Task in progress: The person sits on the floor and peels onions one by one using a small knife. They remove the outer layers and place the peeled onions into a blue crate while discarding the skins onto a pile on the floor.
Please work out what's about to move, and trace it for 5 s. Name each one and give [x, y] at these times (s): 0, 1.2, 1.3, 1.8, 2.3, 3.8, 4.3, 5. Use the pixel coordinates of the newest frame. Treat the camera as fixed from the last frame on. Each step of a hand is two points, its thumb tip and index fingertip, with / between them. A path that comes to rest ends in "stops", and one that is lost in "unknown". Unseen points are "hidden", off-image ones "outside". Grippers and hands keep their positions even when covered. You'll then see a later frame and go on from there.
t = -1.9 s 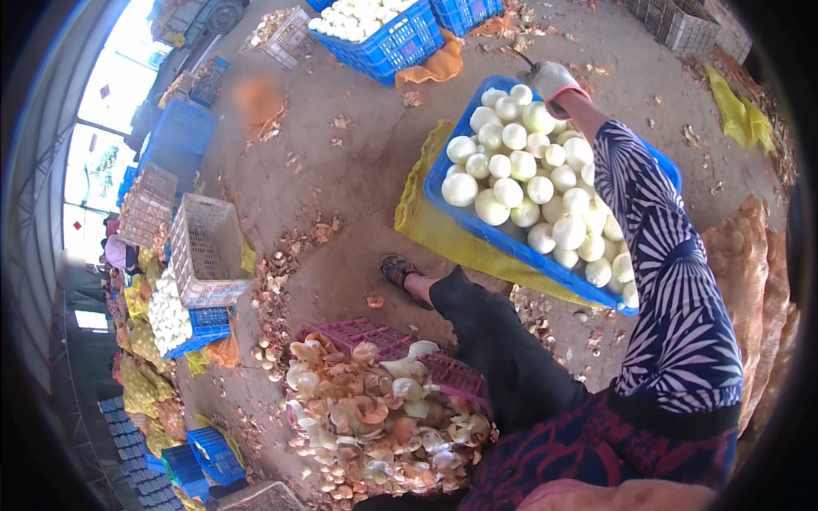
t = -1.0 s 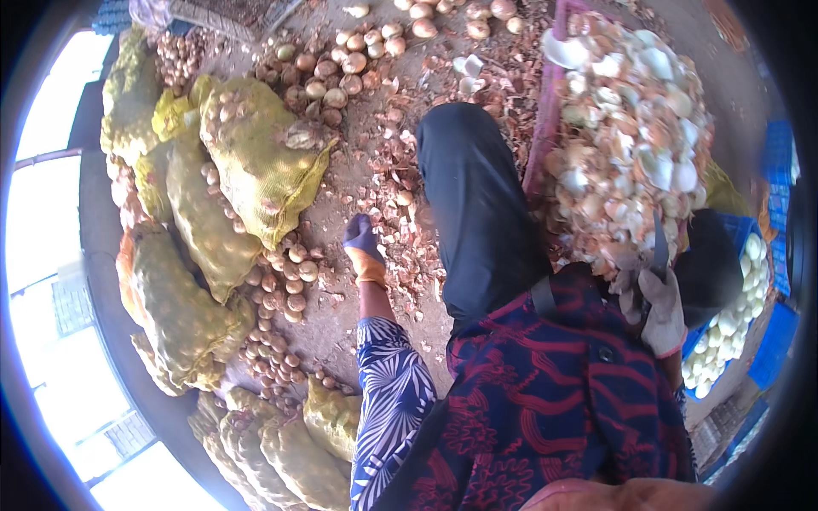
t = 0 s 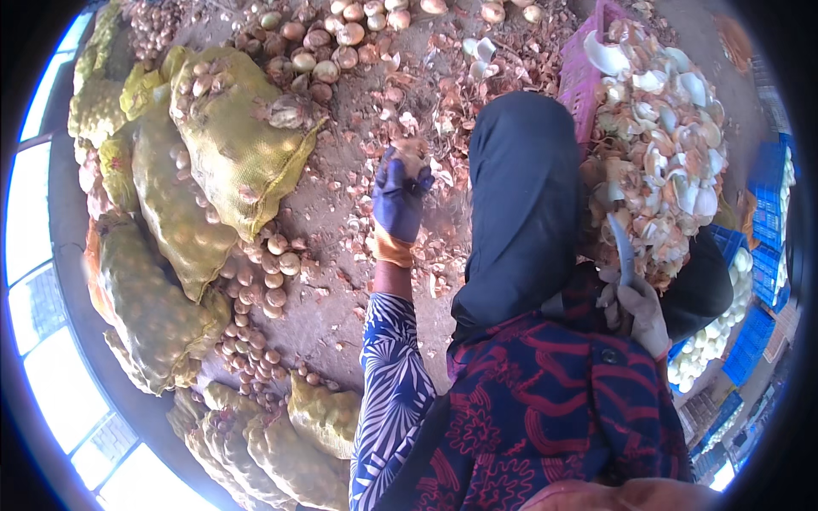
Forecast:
small knife: [625, 262] [647, 260] [638, 269] [629, 266] [666, 256] [629, 240] [609, 231] [628, 264]
small onion: [409, 157] [632, 247] [629, 251] [630, 259] [636, 260] [637, 242] [605, 240] [622, 244]
left hand: [393, 158]/[402, 141] [639, 262]/[633, 221] [636, 270]/[632, 226] [630, 287]/[630, 244] [641, 276]/[641, 237] [641, 257]/[639, 225] [609, 262]/[607, 242] [621, 264]/[629, 221]
right hand: [626, 285]/[609, 273] [642, 279]/[645, 256] [638, 288]/[640, 267] [629, 284]/[637, 267] [658, 276]/[650, 262] [623, 262]/[636, 246] [613, 262]/[623, 246] [642, 285]/[647, 270]

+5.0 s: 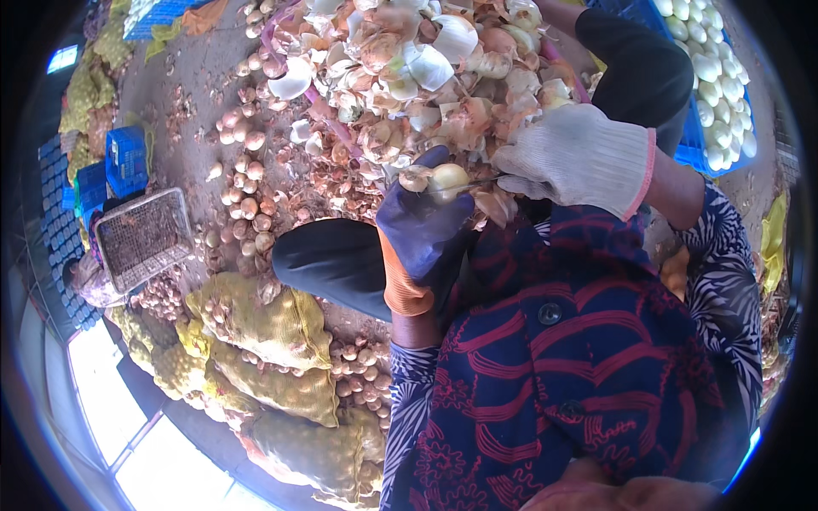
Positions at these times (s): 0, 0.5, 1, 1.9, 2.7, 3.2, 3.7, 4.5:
small knife: [481, 181] [483, 189] [472, 168] [463, 139] [450, 161] [509, 188] [509, 196] [602, 121]
small onion: [447, 183] [426, 190] [428, 189] [441, 197] [456, 196] [451, 191] [451, 186] [561, 80]
left hand: [464, 199]/[436, 154] [442, 198]/[421, 165] [449, 199]/[436, 181] [440, 222]/[432, 178] [457, 219]/[437, 169] [458, 210]/[434, 163] [455, 207]/[433, 158] [415, 121]/[367, 77]
right hand: [523, 174]/[513, 155] [539, 196]/[522, 165] [514, 176]/[508, 155] [457, 193]/[451, 175] [459, 188]/[457, 164] [522, 200]/[529, 186] [527, 210]/[546, 200] [636, 145]/[603, 179]

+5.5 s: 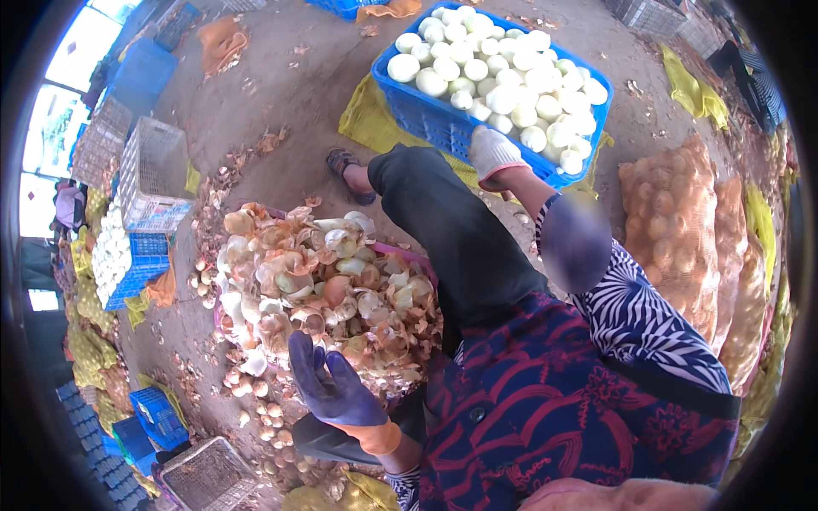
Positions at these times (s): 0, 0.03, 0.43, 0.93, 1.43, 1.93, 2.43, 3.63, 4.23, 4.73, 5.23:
small knife: hidden hidden hidden [385, 351] [381, 358] [377, 365] hidden [223, 268] [258, 304] [320, 356] [385, 376]
pale yellow onion: hidden hidden hidden hidden hidden hidden hidden [285, 388] [274, 429] [339, 392] [366, 395]
left hand: [327, 358]/[293, 343] [330, 358]/[296, 343] [273, 428]/[255, 418] [293, 413]/[292, 413] [363, 345]/[344, 347] [372, 365]/[364, 367] [350, 368]/[340, 366] [279, 366]/[282, 366] [266, 437]/[264, 420] [356, 416]/[315, 399] [375, 401]/[354, 382]
right hand: [488, 167]/[485, 154] [487, 168]/[485, 153] [489, 142]/[485, 135] [396, 365]/[389, 363] [394, 380]/[386, 369] [394, 383]/[384, 375] [307, 368]/[313, 342] [227, 267]/[216, 267] [267, 425]/[242, 420] [340, 389]/[349, 378] [400, 371]/[385, 363]

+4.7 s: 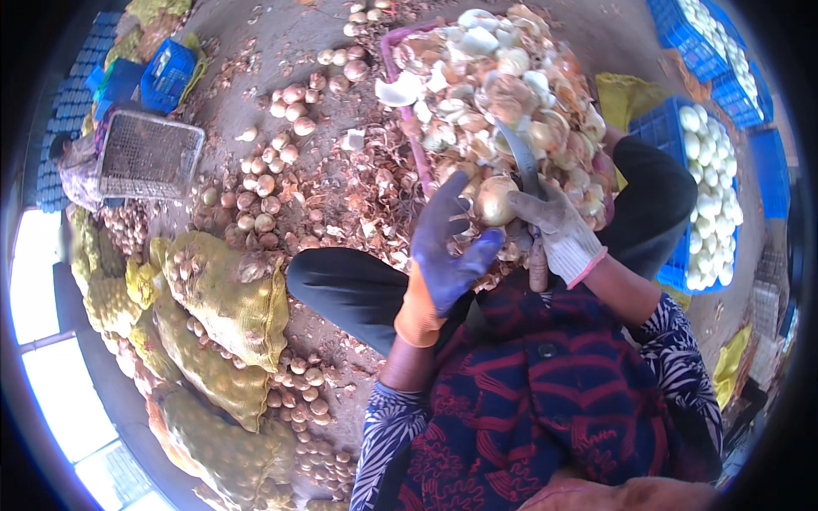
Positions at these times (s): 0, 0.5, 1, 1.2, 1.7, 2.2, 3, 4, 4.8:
small knife: [524, 160] [520, 235] [538, 229] [546, 220] [565, 197] [524, 232] [515, 205] hidden [521, 241]
pale yellow onion: [496, 201] [505, 229] [528, 245] [541, 256] [536, 219] [512, 221] [511, 235] [487, 247] [493, 237]
left hand: [493, 235]/[459, 178] [518, 243]/[498, 208] [537, 254]/[525, 226] [550, 267]/[540, 240] [551, 244]/[522, 195] [523, 226]/[501, 194] [515, 245]/[499, 212] [510, 268]/[479, 210] [511, 250]/[488, 217]
right hand: [504, 200]/[503, 201] [539, 246]/[532, 227] [555, 239]/[545, 213] [559, 244]/[551, 224] [561, 223]/[540, 218] [544, 253]/[539, 232] [523, 234]/[523, 220] [579, 261]/[584, 256] [557, 264]/[551, 236]

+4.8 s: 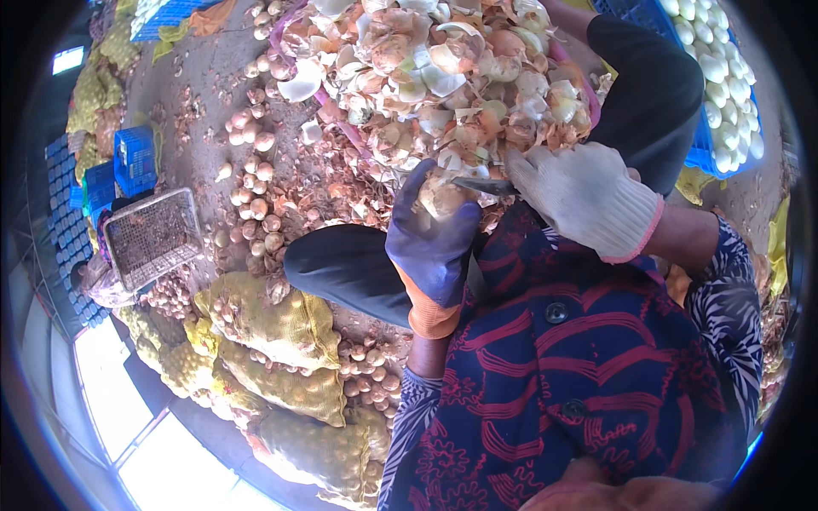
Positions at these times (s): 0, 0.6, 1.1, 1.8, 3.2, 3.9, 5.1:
small knife: [486, 185] [557, 175] hidden hidden [611, 182] [674, 114] hidden
pale yellow onion: [447, 195] [476, 201] [472, 177] [458, 182] [553, 187] [619, 70] hidden
left hand: [470, 205]/[437, 172] [500, 231]/[455, 156] [470, 198]/[452, 162] [465, 203]/[448, 166] [379, 119]/[363, 85] [648, 99]/[597, 4] [256, 174]/[236, 150]
right hand: [541, 197]/[521, 167] [579, 193]/[579, 169] [489, 176]/[487, 142] [559, 176]/[566, 163] [634, 199]/[604, 244] [692, 171]/[647, 155] [720, 76]/[710, 67]

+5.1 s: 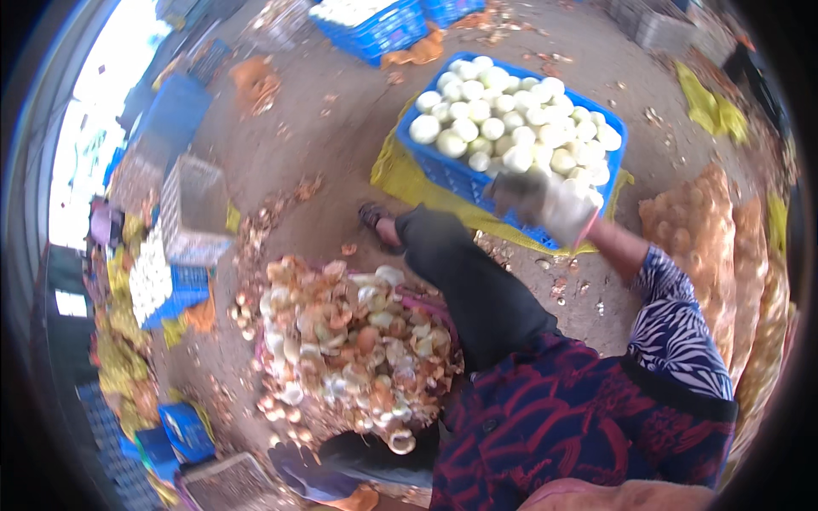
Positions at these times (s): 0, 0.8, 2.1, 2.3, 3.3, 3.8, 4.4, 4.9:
small knife: hidden [419, 359] [429, 412] [374, 461] [403, 416] [406, 391] [387, 374] [404, 422]
brown onion: hidden hidden outside outside [393, 434] [405, 431] [393, 407] [388, 434]
left hand: [291, 464]/[276, 452] [517, 491]/[518, 490] outside outside/[340, 502] [404, 436]/[378, 422] [411, 441]/[392, 417] [415, 419]/[373, 408] [392, 441]/[373, 416]
right hand: [502, 210]/[495, 206] [427, 374]/[425, 364] [443, 419]/[446, 413] [390, 479]/[384, 459] [421, 414]/[397, 406] [417, 399]/[409, 392] [396, 407]/[394, 388] [419, 425]/[408, 417]

